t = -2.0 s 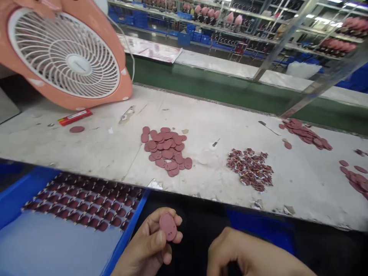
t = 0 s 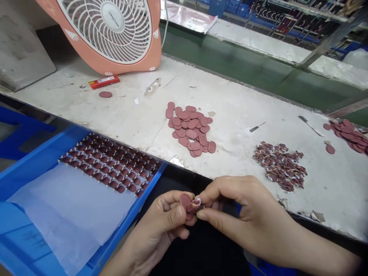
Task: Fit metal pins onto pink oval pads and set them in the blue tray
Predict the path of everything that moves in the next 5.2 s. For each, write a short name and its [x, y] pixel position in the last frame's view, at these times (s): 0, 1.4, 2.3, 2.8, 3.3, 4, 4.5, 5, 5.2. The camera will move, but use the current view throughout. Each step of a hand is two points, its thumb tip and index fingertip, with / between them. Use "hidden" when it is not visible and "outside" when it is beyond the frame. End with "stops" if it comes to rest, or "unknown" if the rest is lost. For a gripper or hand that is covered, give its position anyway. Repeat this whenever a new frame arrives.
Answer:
pink oval pad: [186, 205] [182, 208] [178, 204] [176, 202] [173, 191] [117, 181] [121, 198] [124, 197] [124, 197]
metal pin with pink strap: [195, 205] [188, 217] [184, 208] [181, 204] [176, 194] [107, 184] [115, 198] [119, 196] [120, 196]
left hand: [188, 208]/[192, 202] [187, 221]/[188, 205] unknown
right hand: [199, 214]/[199, 217] [201, 216]/[192, 222] unknown

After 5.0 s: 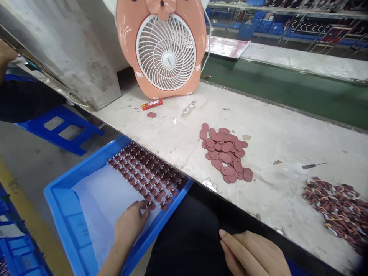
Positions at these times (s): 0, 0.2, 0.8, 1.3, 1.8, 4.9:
pink oval pad: [152, 205] [152, 205] [159, 207] [174, 210] stops
metal pin with pink strap: [148, 204] [149, 204] [155, 205] [172, 207] stops
translucent glue bottle: [281, 173] [281, 173] [281, 173] [299, 198] [302, 211] hidden
left hand: [149, 207]/[147, 206] [150, 207]/[147, 205] [198, 182]/[202, 173] [230, 175]/[226, 174] [234, 170]/[231, 171] [235, 253]/[235, 229]
right hand: [229, 239]/[223, 236] [229, 238]/[223, 237] [276, 186]/[309, 169] [284, 192]/[287, 182] [280, 203]/[287, 194] unknown

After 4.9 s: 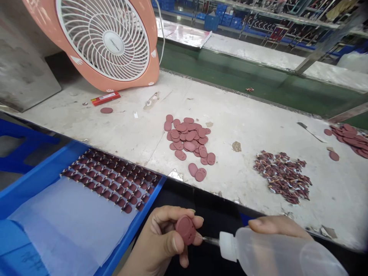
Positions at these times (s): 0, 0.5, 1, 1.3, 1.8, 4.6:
pink oval pad: [186, 229] [187, 230] [182, 222] [181, 213] [190, 214] [210, 222]
left hand: [182, 239]/[188, 215] [187, 236]/[189, 215] [179, 222]/[187, 207] [176, 206]/[185, 199] [187, 211]/[190, 201] [207, 214]/[212, 207]

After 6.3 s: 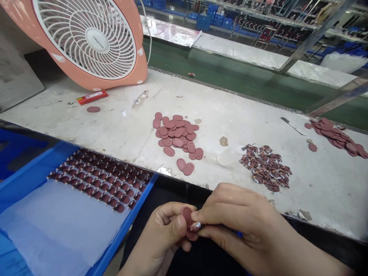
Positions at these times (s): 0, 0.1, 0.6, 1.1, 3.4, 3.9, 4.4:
pink oval pad: [188, 219] [188, 220] [189, 237] [180, 225] [122, 219] hidden hidden
metal pin with pink strap: [195, 226] [196, 229] [201, 262] [191, 247] [117, 220] hidden hidden
left hand: [189, 214]/[195, 214] [189, 216]/[193, 214] [195, 242]/[193, 224] [184, 233]/[187, 219] [115, 221]/[122, 222] [115, 217]/[120, 218] [162, 177]/[165, 166]
right hand: [201, 230]/[194, 235] [201, 233]/[193, 236] [204, 247]/[197, 247] unknown

